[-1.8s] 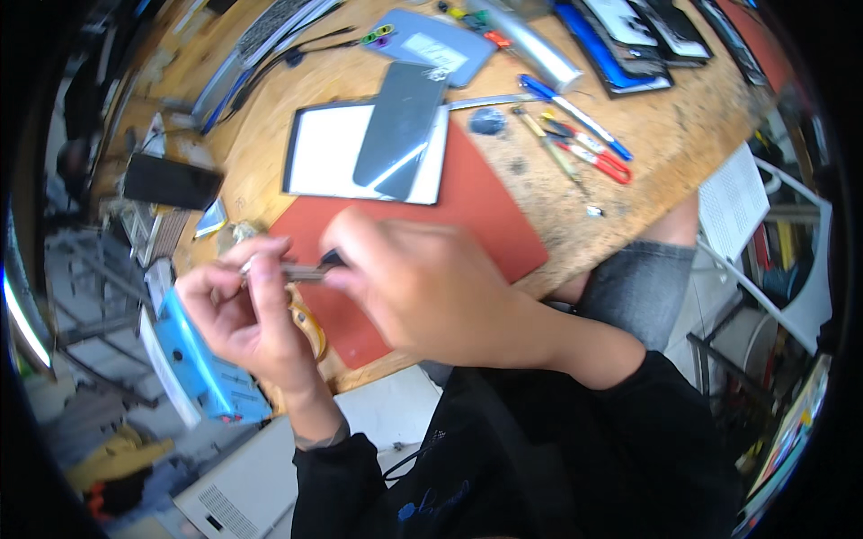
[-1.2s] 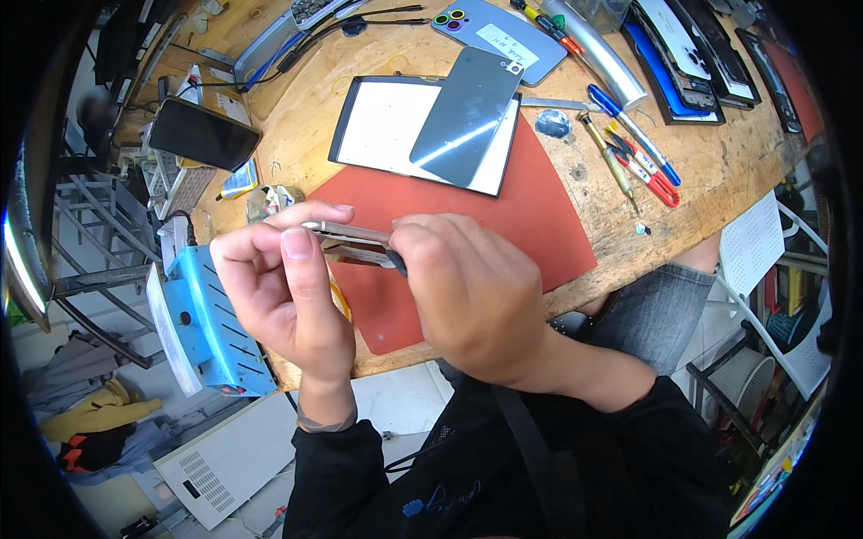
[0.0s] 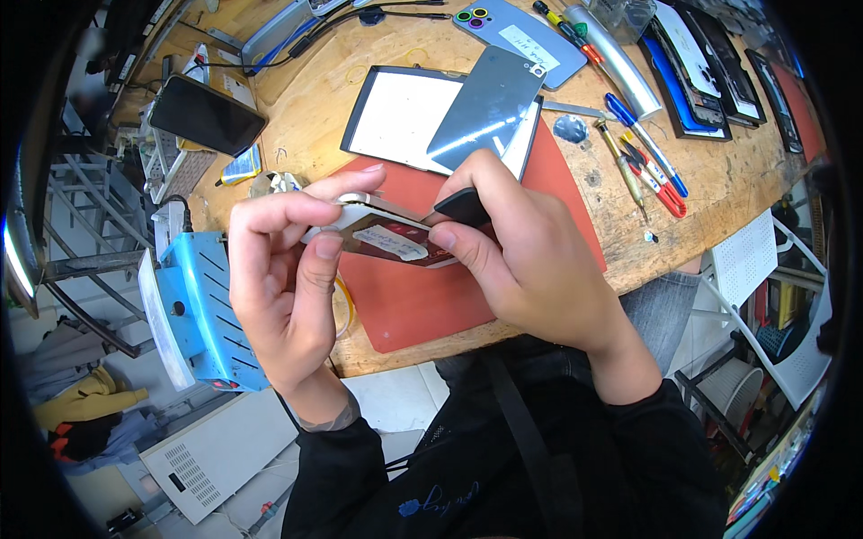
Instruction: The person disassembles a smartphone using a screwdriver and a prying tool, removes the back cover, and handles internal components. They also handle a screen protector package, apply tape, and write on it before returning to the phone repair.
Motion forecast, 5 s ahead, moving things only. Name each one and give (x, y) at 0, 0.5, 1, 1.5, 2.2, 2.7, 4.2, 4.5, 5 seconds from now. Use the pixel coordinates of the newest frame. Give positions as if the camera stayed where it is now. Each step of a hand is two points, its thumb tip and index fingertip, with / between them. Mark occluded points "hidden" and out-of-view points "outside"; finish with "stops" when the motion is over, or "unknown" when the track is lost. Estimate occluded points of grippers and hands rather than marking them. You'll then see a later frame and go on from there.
white smartphone with a handwritten label: (391, 234) (393, 234) (399, 240) (392, 224) (408, 217) (404, 217) (402, 231) (403, 233) (420, 234)
black prying tool with a flat metal blade: (458, 208) (466, 216) (536, 199) (514, 230) (459, 258) (451, 262) (428, 298) (439, 295) (489, 247)
left hand: (329, 224)/(317, 211) (332, 224)/(312, 207) (325, 210)/(306, 209) (324, 215)/(319, 170) (435, 303)/(378, 174) (435, 311)/(362, 178) (407, 271)/(327, 257) (406, 264)/(329, 250) (401, 266)/(320, 253)
right hand: (439, 229)/(456, 209) (446, 235)/(463, 213) (514, 217)/(525, 199) (484, 241)/(503, 213) (422, 275)/(444, 240) (428, 271)/(446, 242) (425, 261)/(438, 237) (447, 256)/(448, 233) (486, 262)/(484, 235)

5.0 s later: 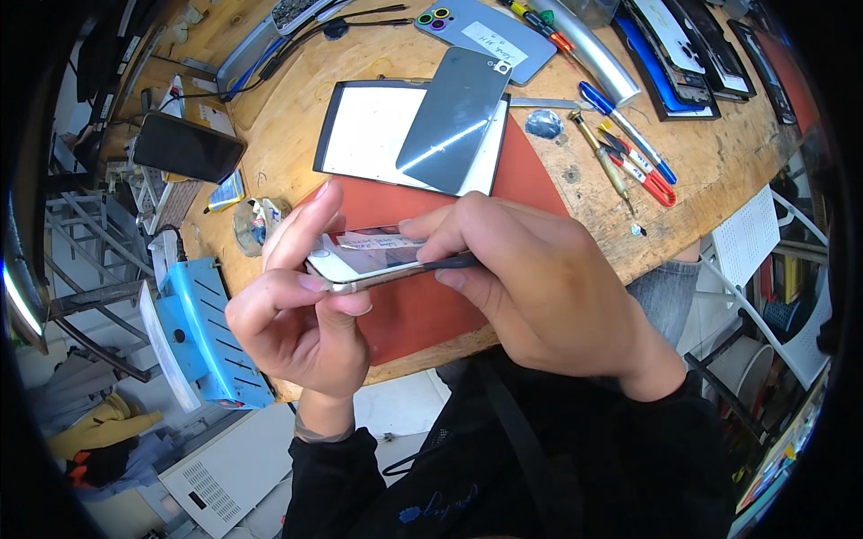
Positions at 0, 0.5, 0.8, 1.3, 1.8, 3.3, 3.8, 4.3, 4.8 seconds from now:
white smartphone with a handwritten label: (384, 256) (379, 253) (376, 251) (381, 253) (384, 253) (393, 247) (393, 262) (390, 309) (346, 233)
black prying tool with a flat metal blade: (456, 263) (437, 265) (421, 293) (466, 271) (477, 269) hidden (568, 177) stops
left hand: (363, 292)/(291, 283) (352, 297)/(284, 278) (337, 282)/(281, 279) (345, 288)/(279, 284) (333, 281)/(289, 283) (324, 273)/(286, 263) (351, 326)/(310, 280) (307, 208)/(396, 183) (259, 219)/(348, 167)
right hand: (457, 276)/(451, 249) (441, 274)/(441, 247) (417, 269)/(430, 245) (464, 269)/(469, 248) (463, 272)/(473, 253) (509, 231)/(521, 149) (429, 304)/(364, 208) (400, 320)/(345, 291) (427, 310)/(420, 192)

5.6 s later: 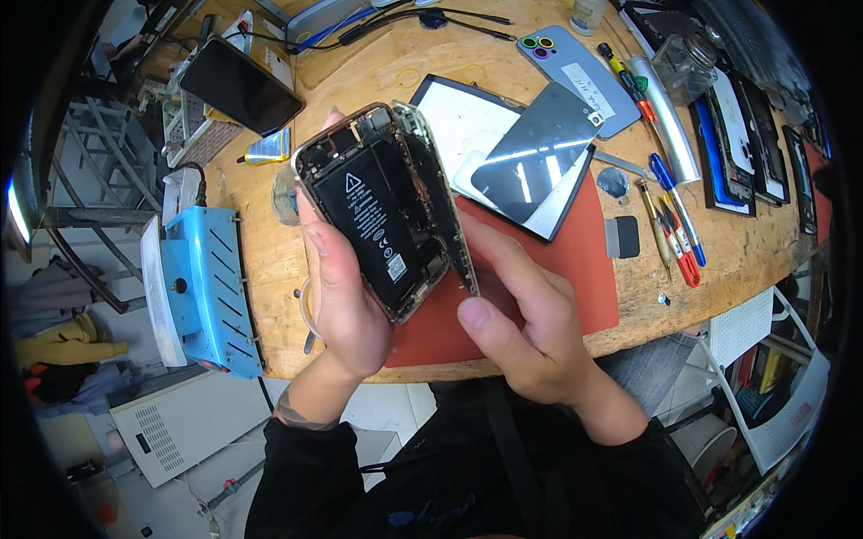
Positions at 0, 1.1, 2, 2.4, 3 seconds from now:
white smartphone with a handwritten label: (384, 216) (432, 213) (493, 317) (494, 317) (502, 312)
left hand: (289, 219)/(334, 134) (333, 210)/(374, 120) (465, 352)/(432, 271) (451, 338)/(456, 267) (453, 334)/(462, 279)
right hand: (461, 308)/(457, 214) (520, 289)/(509, 212) (559, 303)/(542, 281) (546, 301)/(538, 279) (597, 124)/(602, 109)

